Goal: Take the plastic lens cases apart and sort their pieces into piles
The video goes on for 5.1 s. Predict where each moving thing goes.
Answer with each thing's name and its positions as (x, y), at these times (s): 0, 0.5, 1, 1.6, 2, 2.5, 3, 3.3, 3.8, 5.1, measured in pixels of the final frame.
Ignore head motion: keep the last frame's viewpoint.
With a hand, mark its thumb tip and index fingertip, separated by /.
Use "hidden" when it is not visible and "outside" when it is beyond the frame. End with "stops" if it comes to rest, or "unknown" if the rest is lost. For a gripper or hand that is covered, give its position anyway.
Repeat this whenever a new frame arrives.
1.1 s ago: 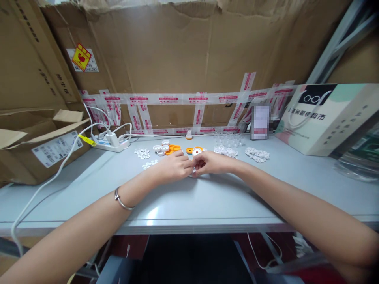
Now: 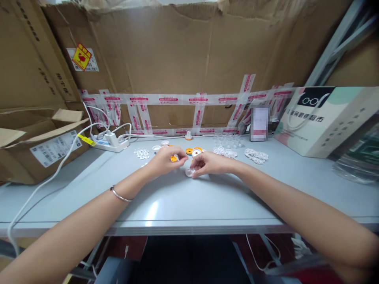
white round lens case base: (190, 172) (190, 172) (191, 172) (207, 153) (205, 159) (204, 159) (205, 159) (205, 159) (205, 159) hidden
clear lens case with orange lid: (189, 136) (189, 136) (189, 136) (189, 136) (189, 136) (189, 136) (189, 136) (189, 136) (189, 136) (187, 169)
small white plastic insert: hidden hidden hidden (190, 173) (190, 174) (158, 162) (136, 153) (135, 153) hidden hidden
small white plastic piece: (187, 159) (142, 149) hidden hidden hidden hidden hidden hidden hidden hidden
left hand: (186, 159)/(187, 161) (141, 150)/(141, 151) (125, 164)/(124, 165) (184, 164)/(186, 163) (190, 172)/(193, 176) (141, 141)/(141, 143) (132, 153)/(134, 154) (131, 150)/(133, 150) (138, 145)/(136, 146) (181, 171)/(185, 166)
right hand: (193, 178)/(191, 172) (192, 178)/(191, 171) (194, 177)/(191, 170) (207, 157)/(209, 152) (206, 163)/(207, 157) (202, 158)/(207, 155) (203, 154)/(208, 154) (205, 147)/(209, 148) (191, 136)/(195, 128) (185, 176)/(192, 171)

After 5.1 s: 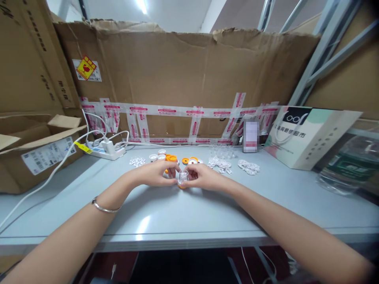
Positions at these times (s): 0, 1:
clear lens case with orange lid: (183, 179) (183, 171)
left hand: (178, 181)/(181, 176) (186, 178)/(180, 175)
right hand: (182, 186)/(188, 181) (183, 176)/(184, 170)

